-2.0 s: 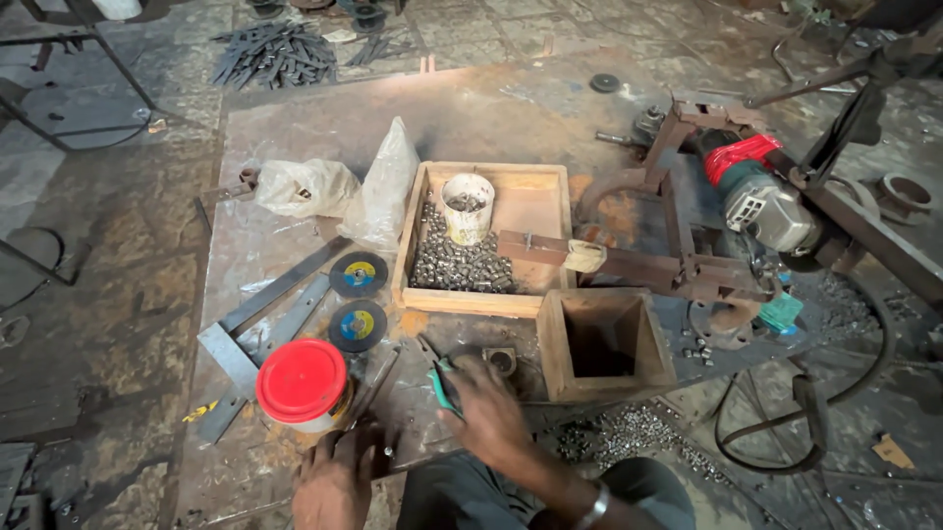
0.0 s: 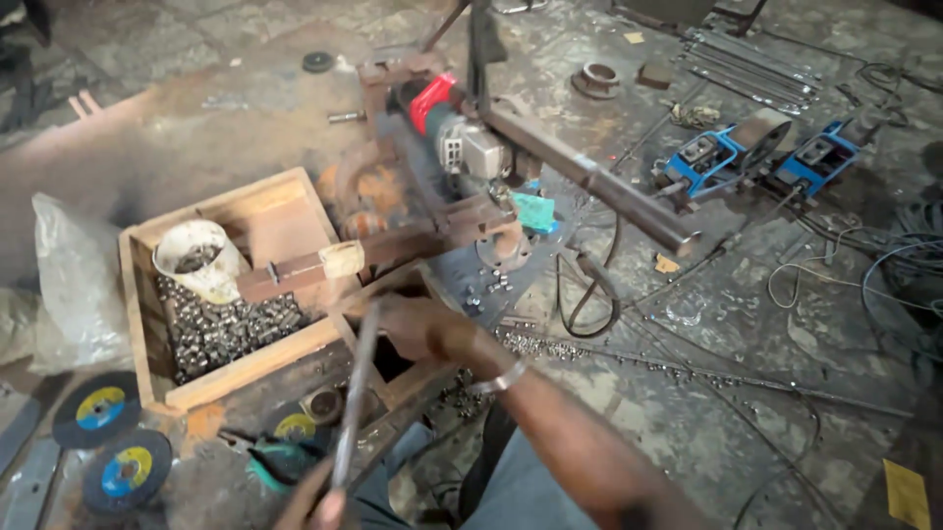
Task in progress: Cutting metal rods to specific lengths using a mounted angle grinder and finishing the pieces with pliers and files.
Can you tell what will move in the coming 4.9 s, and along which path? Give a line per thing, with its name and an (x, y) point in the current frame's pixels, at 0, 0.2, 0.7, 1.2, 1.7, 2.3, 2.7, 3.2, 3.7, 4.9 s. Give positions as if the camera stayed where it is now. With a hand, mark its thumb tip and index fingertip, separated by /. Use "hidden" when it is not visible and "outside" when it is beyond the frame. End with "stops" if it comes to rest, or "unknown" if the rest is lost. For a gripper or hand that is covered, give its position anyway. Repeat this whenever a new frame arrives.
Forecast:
long steel tube: hidden (435, 324) (479, 284) (331, 409) (301, 471) (313, 464) (322, 453) (306, 276) (361, 231) (388, 232)
right hand: (394, 339)/(368, 303) (434, 362)/(433, 324) (497, 441)/(485, 417) (470, 398)/(464, 380) (409, 396)/(399, 372) (397, 399)/(391, 381) (413, 381)/(432, 349) (625, 168)/(661, 145) (668, 15)/(676, 41) (599, 204)/(614, 175)

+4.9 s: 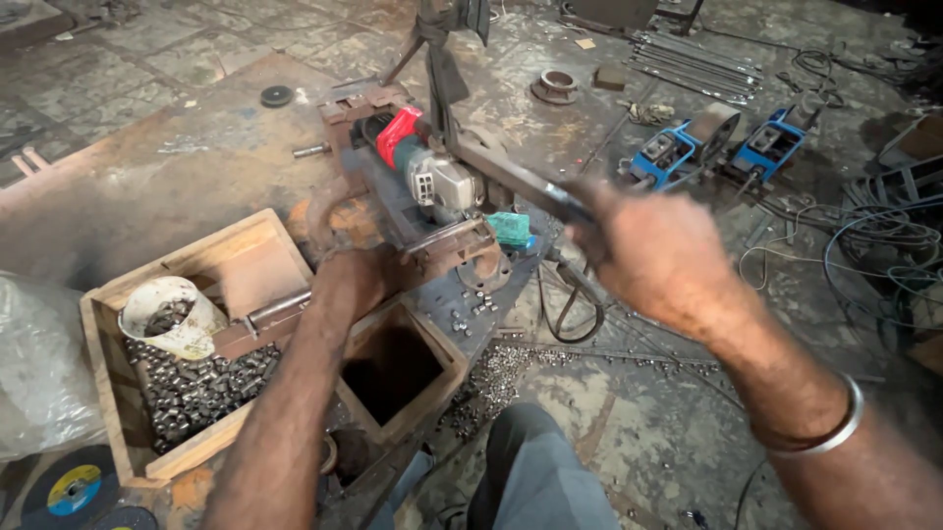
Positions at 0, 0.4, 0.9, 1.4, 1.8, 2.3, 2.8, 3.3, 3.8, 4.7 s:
left hand: (401, 259)/(391, 258) (401, 263)/(389, 262) (393, 261)/(373, 264) (400, 261)/(382, 265) (396, 261)/(377, 265) (398, 258)/(376, 260) stops
right hand: (569, 223)/(581, 191) (567, 271)/(555, 202) (557, 284)/(546, 222) (561, 282)/(547, 223) (554, 286)/(546, 225) (553, 287)/(546, 226) (553, 287)/(545, 225) (550, 291)/(543, 226) (550, 291)/(544, 229) (563, 242)/(563, 187)

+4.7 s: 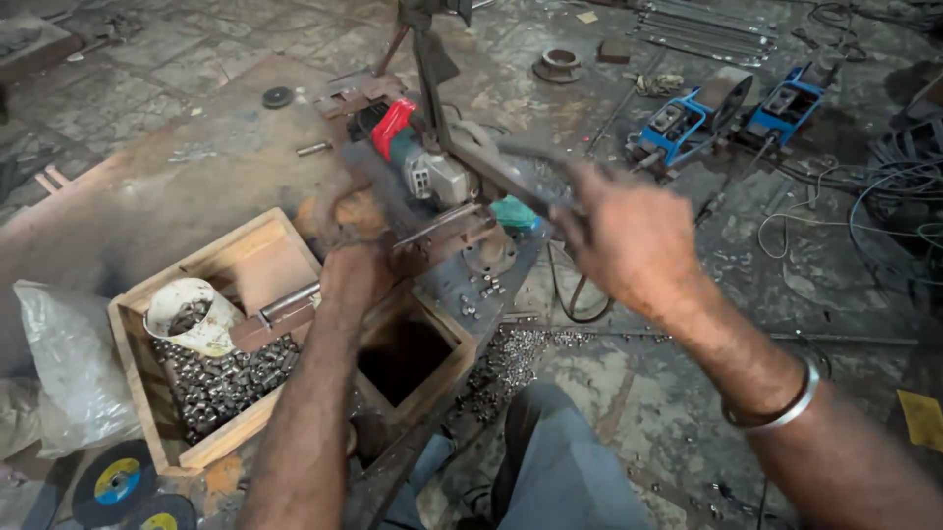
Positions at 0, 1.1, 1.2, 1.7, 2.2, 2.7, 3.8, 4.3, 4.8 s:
green-handled pliers: hidden hidden hidden (261, 509) (241, 520) (280, 486) (296, 493) (300, 508) (331, 435)
long steel tube: (371, 258) (329, 400) (324, 429) (280, 520) outside outside outside outside outside
left hand: (399, 256)/(386, 250) (324, 422)/(315, 395) (309, 463)/(305, 437) outside/(284, 519) outside outside outside outside outside
right hand: (561, 221)/(557, 166) (568, 123)/(591, 123) (561, 169)/(575, 166) (401, 360)/(398, 346) outside/(289, 501) (291, 477)/(301, 483) (349, 483)/(305, 463) (373, 493)/(321, 473) (372, 440)/(368, 445)

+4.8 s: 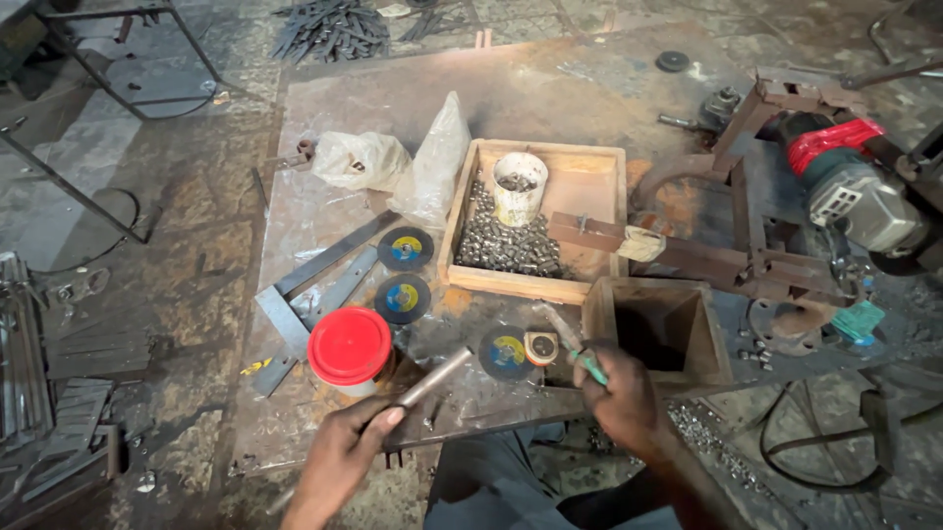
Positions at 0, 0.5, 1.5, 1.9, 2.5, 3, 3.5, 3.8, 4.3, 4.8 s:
green-handled pliers: (576, 349) (568, 377) (503, 355) (492, 375) (475, 366) (472, 367) (471, 362) (503, 350) (511, 293) (610, 183)
long steel tube: (408, 400) (413, 397) (401, 397) (431, 406) (417, 404) (398, 415) (393, 416) (396, 402) stops
left hand: (397, 413)/(401, 411) (401, 414)/(405, 408) (386, 418)/(393, 411) (417, 425)/(421, 413) (415, 417)/(410, 381) (410, 408)/(406, 368) (405, 406)/(402, 379) (397, 411)/(400, 374) (416, 425)/(418, 385) (418, 423)/(418, 385)
right hand: (582, 379)/(578, 380) (569, 395)/(553, 371) (489, 363)/(480, 352) (477, 396)/(491, 391) (496, 403)/(504, 365) (490, 408)/(499, 371) (480, 393)/(489, 372) (506, 342)/(501, 350) (509, 320)/(500, 306) (638, 172)/(645, 173)

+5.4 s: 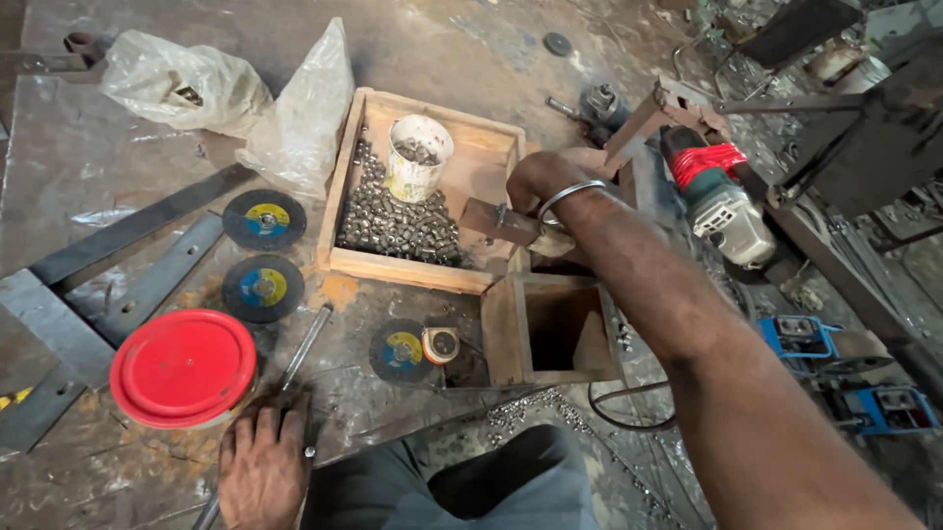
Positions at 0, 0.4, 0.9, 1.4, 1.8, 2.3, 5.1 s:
green-handled pliers: hidden hidden hidden (543, 160) (500, 359) (450, 415) (291, 403)
left hand: (299, 443)/(299, 396) (295, 437)/(302, 395) (296, 439)/(301, 398) (306, 442)/(310, 397) (313, 436)/(315, 388) (488, 478)/(437, 378) (330, 424)/(337, 391)
right hand: (557, 199)/(559, 196) (564, 244)/(564, 239) (529, 215)/(529, 208) (567, 186)/(571, 178) (489, 384)/(474, 353) (433, 445)/(457, 408) unknown

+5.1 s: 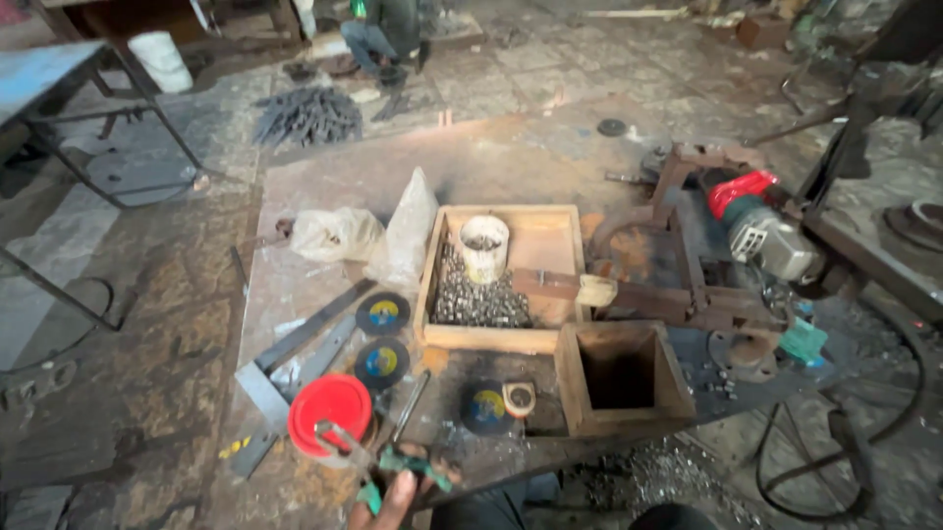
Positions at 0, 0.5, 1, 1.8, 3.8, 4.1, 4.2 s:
green-handled pliers: (380, 464) (381, 476) (395, 482) (437, 515) outside (511, 512) (528, 510)
tape measure: (519, 397) (519, 397) (519, 397) (534, 422) outside (707, 478) (673, 464)
left hand: (408, 481)/(414, 455) (419, 494)/(423, 468) (430, 499)/(433, 470) outside outside outside/(556, 522) outside/(576, 523)

